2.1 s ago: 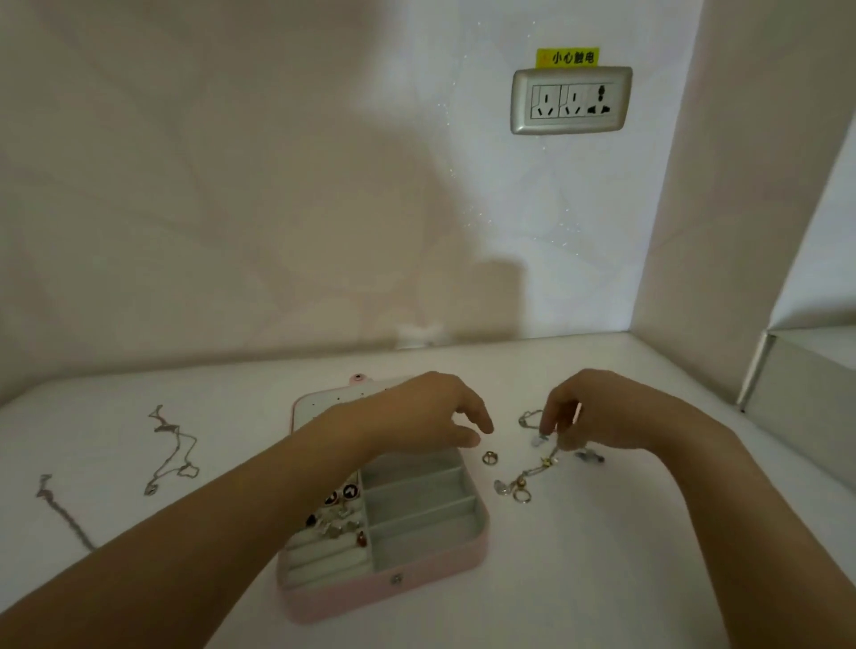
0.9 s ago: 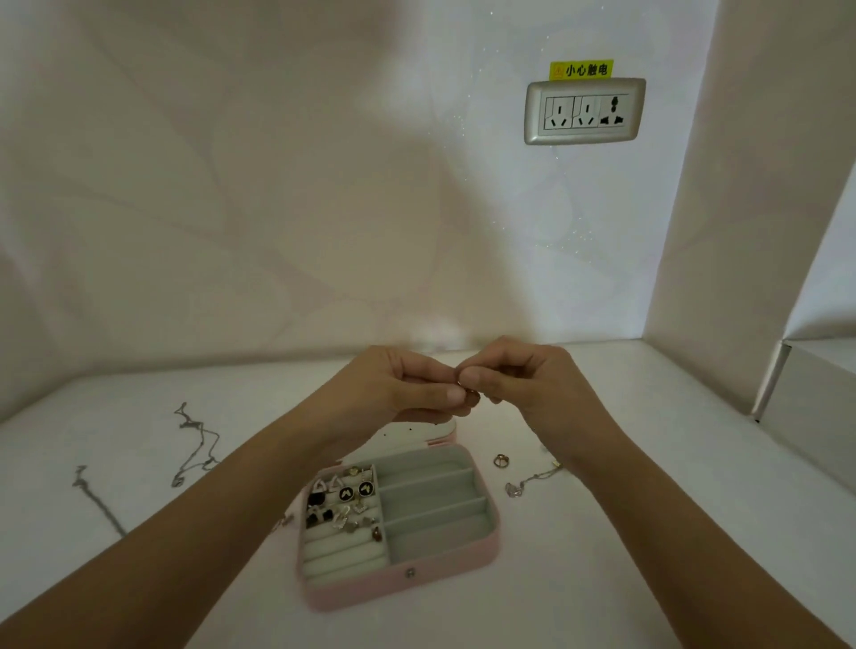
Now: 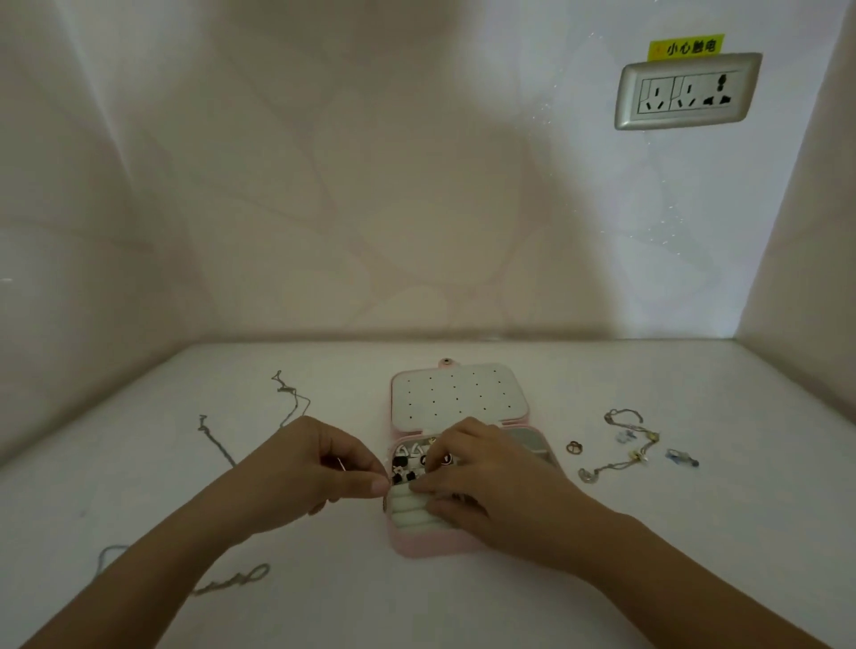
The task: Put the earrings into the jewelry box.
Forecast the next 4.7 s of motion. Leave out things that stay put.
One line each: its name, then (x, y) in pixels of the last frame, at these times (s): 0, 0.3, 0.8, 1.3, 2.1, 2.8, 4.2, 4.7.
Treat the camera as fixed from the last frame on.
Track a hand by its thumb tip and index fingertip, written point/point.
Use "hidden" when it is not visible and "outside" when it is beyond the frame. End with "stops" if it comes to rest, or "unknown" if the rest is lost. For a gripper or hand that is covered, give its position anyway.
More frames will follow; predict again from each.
gold hoop earring with black stud: (387, 498) (391, 498) (400, 501) (403, 503) (399, 502) (401, 502) (423, 466) (430, 455)
left hand: (394, 486)/(390, 493) (397, 477)/(397, 485) (406, 484)/(397, 486) (409, 485)/(399, 487) (394, 480)/(384, 475) (410, 489)/(411, 485) (421, 470)/(429, 463) (425, 461)/(429, 448)
right hand: (425, 500)/(411, 489) (423, 500)/(414, 498) (427, 499)/(421, 493) (427, 500)/(412, 499) (429, 498)/(398, 506) (438, 489)/(392, 503) (420, 465)/(421, 470) (424, 460)/(428, 460)

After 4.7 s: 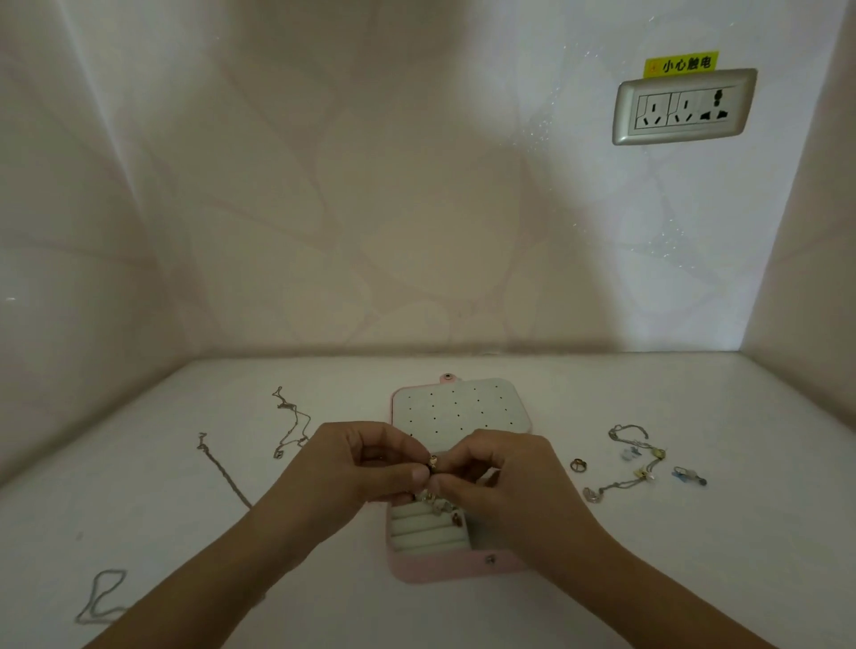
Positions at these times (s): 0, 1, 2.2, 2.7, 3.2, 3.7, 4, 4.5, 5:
gold hoop earring with black stud: (431, 476) (414, 538) (402, 528) stops
gold hoop earring with black stud: (578, 466) (578, 466) (578, 466) (578, 466) (578, 466) (581, 464) (586, 468) (594, 392) (586, 404)
left hand: (425, 482)/(429, 469) (405, 530)/(413, 533) (414, 509)/(398, 494) (419, 514)/(417, 523) (499, 454)/(512, 440) (585, 467)/(588, 455) (593, 468)/(594, 465) (590, 391)/(575, 379) (585, 405)/(585, 393)
right hand: (424, 481)/(428, 481) (439, 461)/(435, 465) (473, 452)/(457, 456) (500, 434)/(481, 440) (692, 412)/(643, 400) (694, 432)/(632, 435) (688, 432)/(634, 431) (596, 408)/(584, 389) (594, 387)/(586, 369)

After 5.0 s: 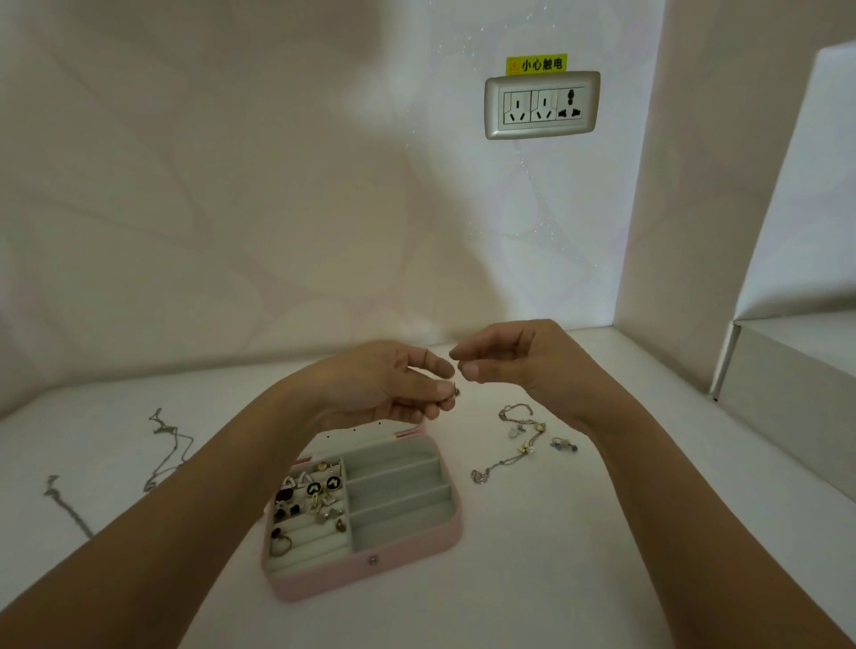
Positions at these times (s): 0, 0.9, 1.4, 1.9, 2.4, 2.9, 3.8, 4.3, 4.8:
gold hoop earring with black stud: (455, 392) (356, 425) (362, 421) (338, 465) (290, 527) (276, 562) (291, 552) (293, 546) (291, 543)
left hand: (455, 393)/(457, 381) (359, 419)/(324, 405) (366, 426)/(361, 413) (341, 465)/(341, 444) (306, 508)/(318, 490) (285, 535)/(298, 532) (308, 515)/(312, 518) (309, 514)/(296, 509) (368, 451)/(366, 442)
right hand: (464, 375)/(455, 358) (355, 439)/(357, 415) (362, 436)/(358, 418) (339, 442)/(344, 431) (302, 499)/(326, 481) (404, 412)/(376, 431) (422, 427)/(392, 446) (419, 429)/(389, 449) (523, 387)/(491, 388)

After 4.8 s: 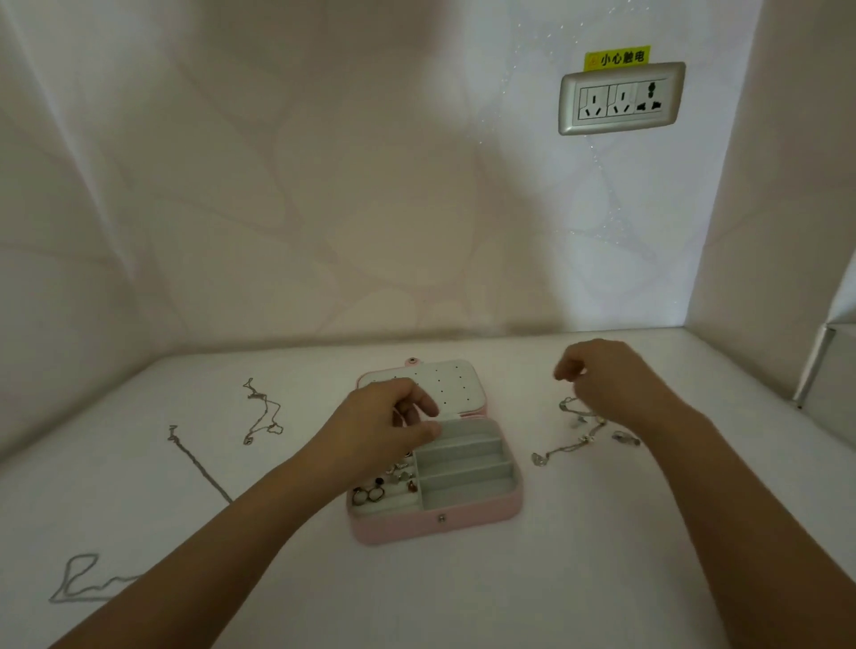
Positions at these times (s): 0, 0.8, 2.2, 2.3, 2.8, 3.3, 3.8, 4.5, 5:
blue drop earring: (623, 438) (628, 429) (440, 402) (432, 409) (386, 465) (387, 501) stops
blue drop earring: (634, 442) hidden (453, 379) (438, 386) (416, 415) (452, 432) (451, 434) (453, 434) (440, 433)
left hand: (439, 423)/(438, 415) (569, 412)/(574, 403) (443, 375)/(456, 365) (432, 390)/(443, 371) (392, 445)/(395, 433) (390, 482)/(395, 475) (388, 466)/(390, 470) (393, 467)/(388, 468) (390, 466)/(376, 465)
right hand: (587, 378)/(554, 378) (613, 444)/(613, 423) (457, 387)/(448, 384) (444, 391)/(436, 389) (408, 416)/(420, 421) (421, 445)/(414, 445) (425, 444)/(414, 448) (428, 444)/(413, 450) (419, 445)/(400, 452)

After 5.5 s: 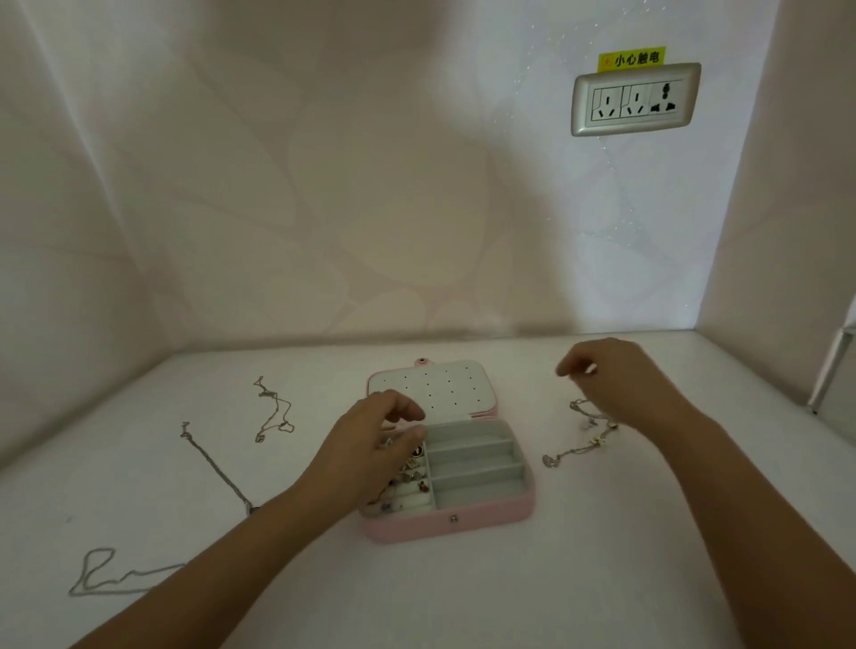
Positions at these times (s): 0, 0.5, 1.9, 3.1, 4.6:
small pale blue earring: (587, 424) (588, 418) (425, 406) (408, 482) hidden
left hand: (422, 423)/(426, 415) (460, 409)/(469, 409) (436, 427)/(439, 405) (414, 481)/(422, 487) (472, 422)/(479, 420)
right hand: (582, 371)/(554, 373) (591, 420)/(587, 411) (423, 412)/(422, 422) (420, 434)/(424, 446) (618, 418)/(616, 418)

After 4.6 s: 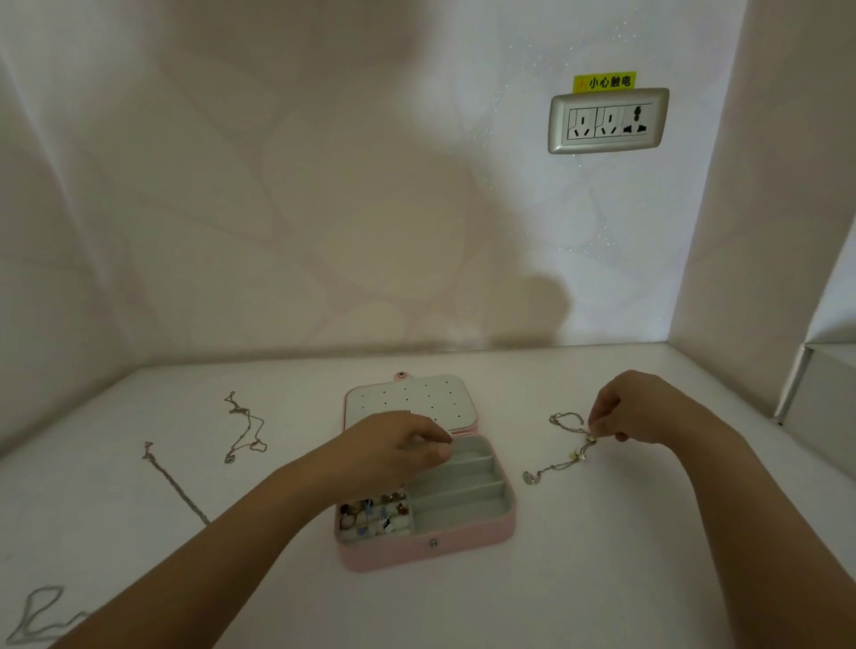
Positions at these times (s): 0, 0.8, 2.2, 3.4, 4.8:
small gold and white earring: (591, 438) (574, 407) (395, 467) (401, 502) (395, 504)
left hand: (453, 440)/(460, 438) (457, 433)/(463, 439) (387, 466)/(392, 460) (397, 502)/(405, 498) (400, 498)/(401, 489)
right hand: (597, 433)/(594, 433) (580, 413)/(575, 405) (406, 480)/(389, 480) (429, 475)/(388, 499) (438, 475)/(394, 508)

